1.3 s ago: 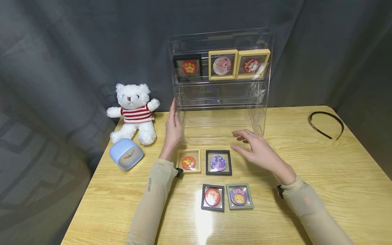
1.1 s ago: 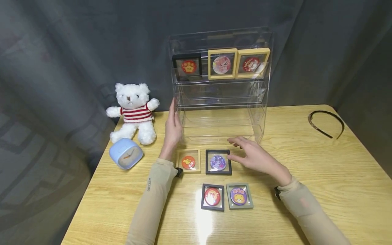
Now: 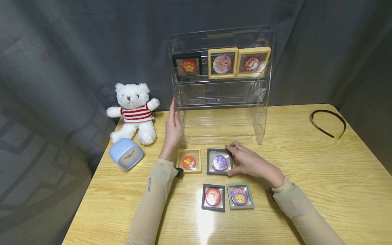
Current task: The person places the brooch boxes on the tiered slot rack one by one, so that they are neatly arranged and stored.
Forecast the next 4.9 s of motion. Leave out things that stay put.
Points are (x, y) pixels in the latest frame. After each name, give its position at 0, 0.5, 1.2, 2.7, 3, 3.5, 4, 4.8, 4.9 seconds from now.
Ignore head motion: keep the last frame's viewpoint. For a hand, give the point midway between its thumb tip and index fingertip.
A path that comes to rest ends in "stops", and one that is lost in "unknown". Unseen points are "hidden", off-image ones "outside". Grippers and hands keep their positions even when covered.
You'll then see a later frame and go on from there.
black box with purple brooch: (220, 162) (220, 163) (223, 160) (246, 90) (248, 81) (250, 73) (249, 83) (247, 87) (247, 88)
right hand: (229, 162) (229, 164) (231, 153) (261, 80) (264, 69) (265, 62) (261, 72) (259, 76) (259, 76)

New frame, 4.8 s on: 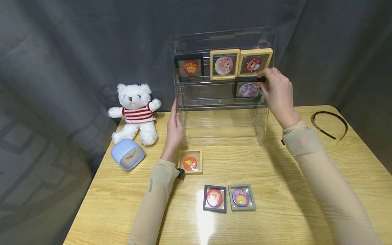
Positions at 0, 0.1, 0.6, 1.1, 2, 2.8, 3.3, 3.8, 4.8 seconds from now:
yellow box with orange-red brooch: (190, 162) (190, 162) (190, 162) (190, 162) (190, 162) (190, 162) (190, 161) (192, 157) (205, 114)
left hand: (178, 105) (178, 105) (178, 105) (178, 105) (175, 109) (181, 161) (181, 162) (184, 157) (195, 109)
right hand: (261, 77) (261, 77) (262, 78) (278, 82) (273, 97) stops

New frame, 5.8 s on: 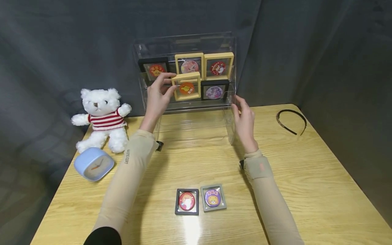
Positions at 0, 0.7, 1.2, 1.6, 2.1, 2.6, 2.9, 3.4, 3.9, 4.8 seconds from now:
yellow box with orange-red brooch: (187, 87) (189, 95) stops
small black box with red brooch: (187, 201) (187, 201) (187, 201) (187, 201) (187, 201) (187, 201) (187, 201) (187, 199) (186, 187) (185, 163)
left hand: (178, 79) (181, 86) (179, 85) (179, 85) (173, 99) (177, 159) (183, 188) (183, 202) (182, 188) (181, 162)

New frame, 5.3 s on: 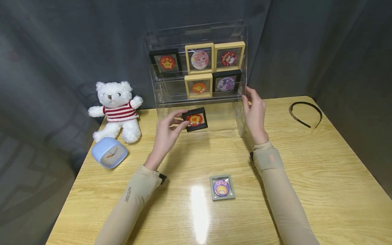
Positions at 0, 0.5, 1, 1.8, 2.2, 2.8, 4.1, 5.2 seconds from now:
small black box with red brooch: (195, 120) (206, 101) (223, 97) (230, 102) (231, 106) stops
left hand: (191, 116) (203, 96) (221, 93) (230, 99) (229, 102) (223, 100) (222, 187) (222, 182)

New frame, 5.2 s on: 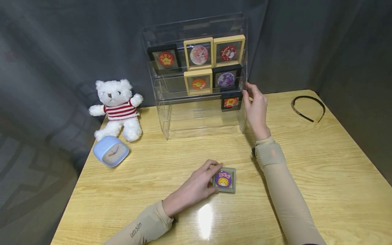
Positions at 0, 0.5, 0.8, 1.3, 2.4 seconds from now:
gray-green box with purple and yellow brooch: (224, 180) (225, 176) (222, 167) (216, 146) (210, 103)
left hand: (223, 179) (225, 176) (222, 166) (216, 140) (209, 96)

